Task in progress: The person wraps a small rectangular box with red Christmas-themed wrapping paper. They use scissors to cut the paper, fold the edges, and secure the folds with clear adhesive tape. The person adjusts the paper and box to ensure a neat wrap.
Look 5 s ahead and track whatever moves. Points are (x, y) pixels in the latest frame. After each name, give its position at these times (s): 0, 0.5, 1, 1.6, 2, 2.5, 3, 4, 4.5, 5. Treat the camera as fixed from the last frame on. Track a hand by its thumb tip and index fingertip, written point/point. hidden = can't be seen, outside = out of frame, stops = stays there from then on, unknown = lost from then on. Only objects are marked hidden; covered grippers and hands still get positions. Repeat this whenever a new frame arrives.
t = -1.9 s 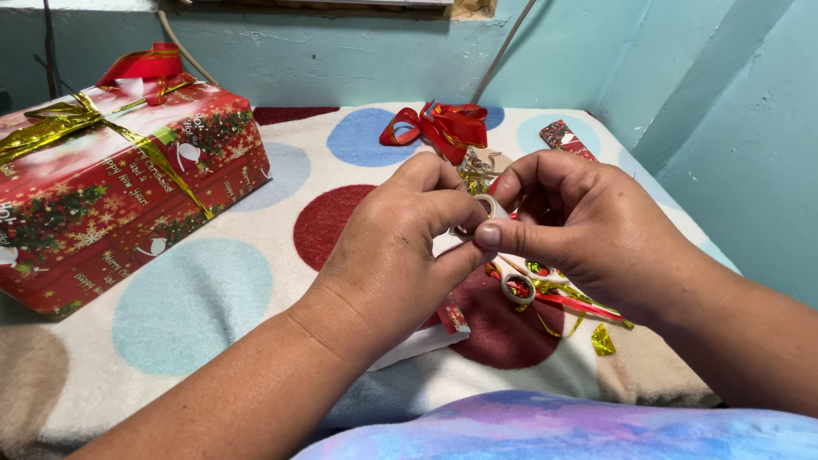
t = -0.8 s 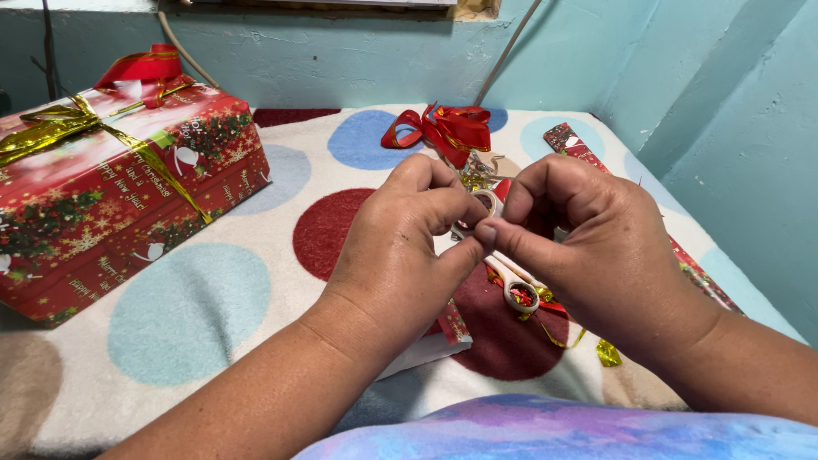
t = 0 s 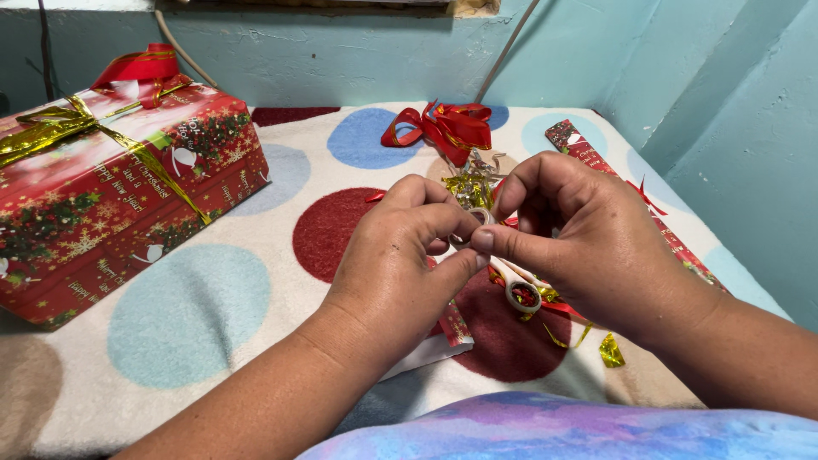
small roll of clear tape: (474, 226) (483, 211) (483, 217) (501, 207) (504, 248) (527, 227) (499, 223) (486, 254) (488, 248) (500, 265)
left hand: (480, 258)/(480, 240) (494, 232)/(489, 225) (490, 244)/(487, 236) (499, 229)/(497, 223) (484, 204)/(508, 238) (493, 223)/(517, 220) (491, 241)/(494, 235) (487, 275)/(484, 267) (486, 268)/(481, 262) (503, 288)/(496, 288)
right hand: (482, 238)/(503, 218) (485, 228)/(505, 195) (489, 228)/(518, 216) (498, 217)/(514, 175) (525, 202)/(504, 242) (557, 196)/(523, 224) (522, 206)/(493, 172) (490, 276)/(494, 250) (487, 265)/(498, 238) (497, 293)/(510, 245)

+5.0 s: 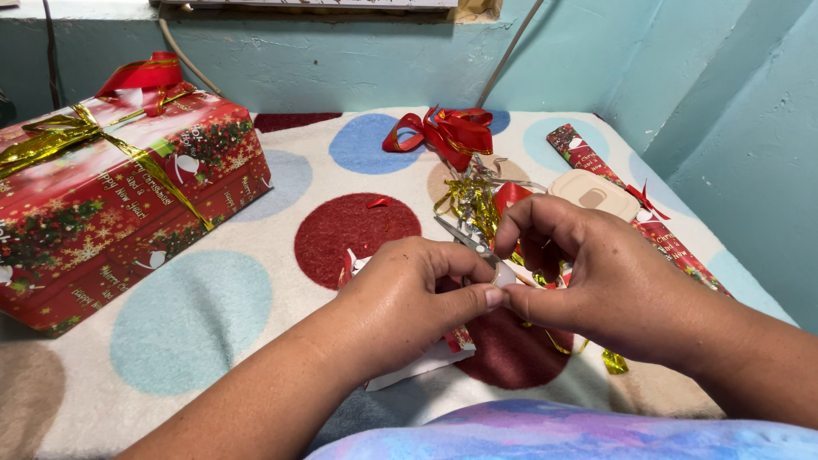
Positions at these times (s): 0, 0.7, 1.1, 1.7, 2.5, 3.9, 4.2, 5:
small roll of clear tape: (500, 275) (499, 263) (497, 269) (499, 262) (491, 257) (491, 265) (506, 219) (511, 252)
left hand: (502, 299)/(495, 298) (499, 287)/(495, 289) (499, 295)/(495, 295) (496, 285)/(493, 287) (497, 280)/(497, 282) (496, 284)/(493, 288) (504, 245)/(506, 247) (480, 229)/(506, 249)
right hand: (496, 302)/(509, 255) (495, 287)/(501, 247) (503, 293)/(513, 259) (500, 285)/(505, 244) (509, 280)/(514, 265) (505, 285)/(514, 271) (518, 238)/(518, 181) (552, 229)/(525, 247)

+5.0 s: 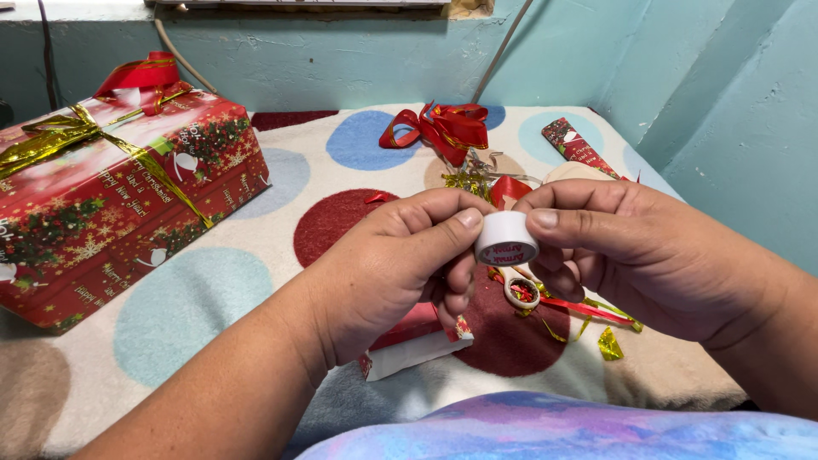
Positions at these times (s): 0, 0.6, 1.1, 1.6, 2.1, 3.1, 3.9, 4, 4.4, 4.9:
small roll of clear tape: (505, 239) (500, 253) (503, 271) (517, 292) (514, 307) (518, 245) (502, 232) (499, 237) (512, 235) (493, 231)
left hand: (474, 216)/(500, 236) (515, 212)/(497, 254) (512, 259)/(518, 279) (507, 275)/(518, 308) (492, 307)/(515, 326) (497, 230)/(506, 257) (501, 238)/(507, 251) (499, 233)/(499, 255) (513, 255)/(515, 255) (491, 244)/(495, 250)
right hand: (545, 215)/(519, 235) (538, 232)/(514, 242) (528, 248)/(512, 275) (527, 251)/(520, 293) (521, 274)/(528, 311) (541, 205)/(495, 240) (513, 232)/(487, 217) (508, 239)/(493, 209) (509, 225)/(491, 231) (525, 230)/(493, 210)

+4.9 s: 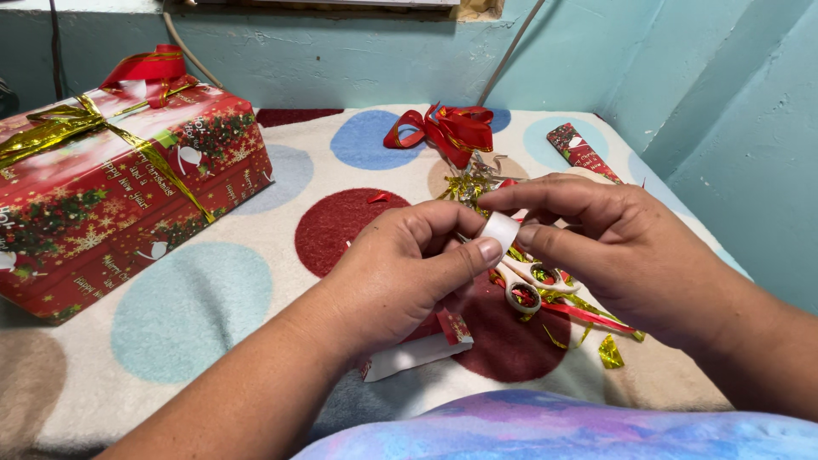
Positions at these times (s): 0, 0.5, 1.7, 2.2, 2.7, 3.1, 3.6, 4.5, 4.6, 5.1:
small roll of clear tape: (498, 235) (501, 291) (481, 278) (486, 283) (499, 248) (480, 237) (499, 232) (512, 258) (511, 263) (517, 264)
left hand: (496, 248)/(499, 254) (505, 292)/(498, 294) (466, 267)/(471, 282) (474, 268)/(479, 286) (470, 235)/(490, 244) (476, 221)/(479, 241) (481, 238)/(502, 242) (511, 276)/(511, 274) (510, 274)/(521, 267) (497, 268)/(514, 277)
right hand: (530, 235)/(499, 214) (502, 292)/(490, 297) (495, 272)/(480, 277) (511, 283)/(497, 286) (534, 215)/(501, 237) (502, 244)/(478, 219) (528, 228)/(489, 236) (518, 250)/(517, 249) (529, 232)/(517, 240) (550, 238)/(524, 249)

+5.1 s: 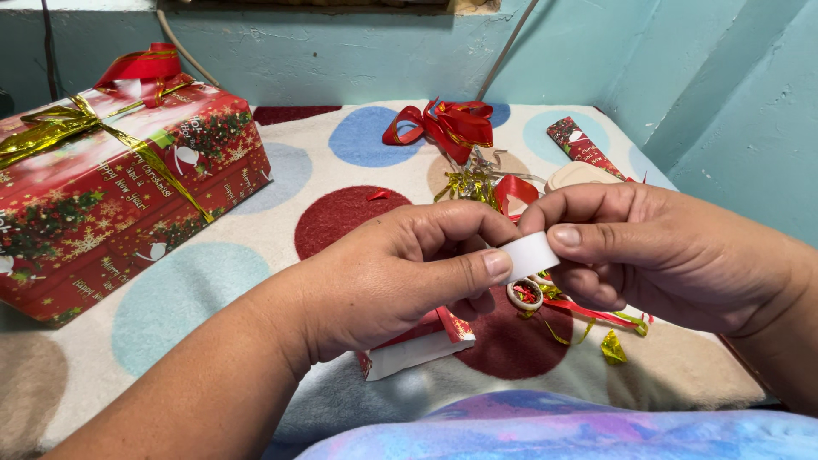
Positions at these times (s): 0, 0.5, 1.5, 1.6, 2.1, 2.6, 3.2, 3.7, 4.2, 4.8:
small roll of clear tape: (528, 257) (502, 255) (494, 251) (494, 248) (487, 248) (487, 255) (490, 249) (477, 228) (475, 243) (475, 247)
left hand: (509, 261)/(525, 269) (485, 224)/(507, 251) (473, 213)/(508, 239) (471, 211)/(502, 235) (461, 213)/(498, 233) (464, 219)/(502, 242) (459, 215)/(502, 233) (442, 199)/(490, 223) (442, 214)/(486, 235) (445, 217)/(489, 244)
right hand: (561, 230)/(534, 242) (537, 249)/(521, 252) (533, 240)/(515, 246) (533, 241)/(513, 245) (527, 242)/(506, 243) (527, 240)/(512, 250) (526, 233)/(514, 241) (502, 237)/(488, 200) (505, 258)/(501, 228) (511, 259)/(505, 229)

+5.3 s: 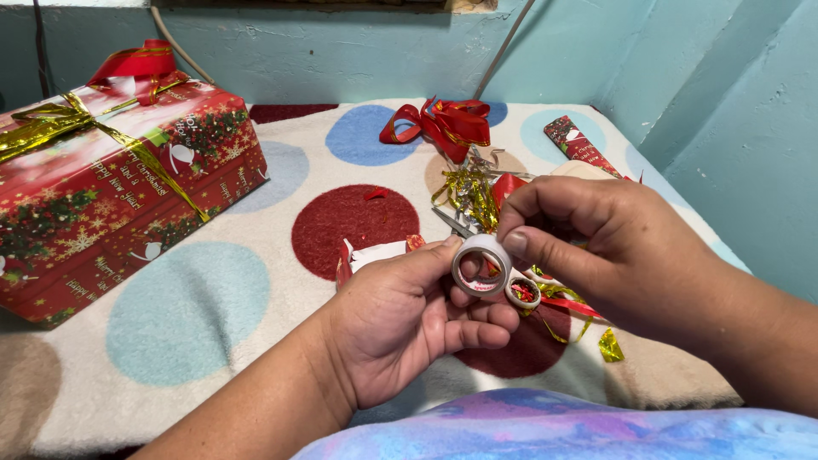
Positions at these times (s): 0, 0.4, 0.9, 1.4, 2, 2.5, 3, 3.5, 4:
small roll of clear tape: (482, 266) (476, 266) (470, 254) (486, 260) (487, 254) (487, 254) (484, 253) (483, 253) (489, 257)
left hand: (454, 235)/(492, 275) (460, 242)/(481, 272) (527, 281)/(483, 221) (526, 279)/(490, 251) (511, 256)/(517, 242) (502, 272)/(495, 230) (503, 273)/(498, 228) (502, 281)/(484, 190) (507, 285)/(479, 167)
right hand: (516, 242)/(503, 240) (512, 241)/(502, 261) (513, 229)/(489, 245) (530, 226)/(511, 244) (538, 207)/(522, 226) (529, 205)/(523, 224) (515, 227)/(524, 193) (531, 209)/(524, 220) (517, 229)/(510, 228)

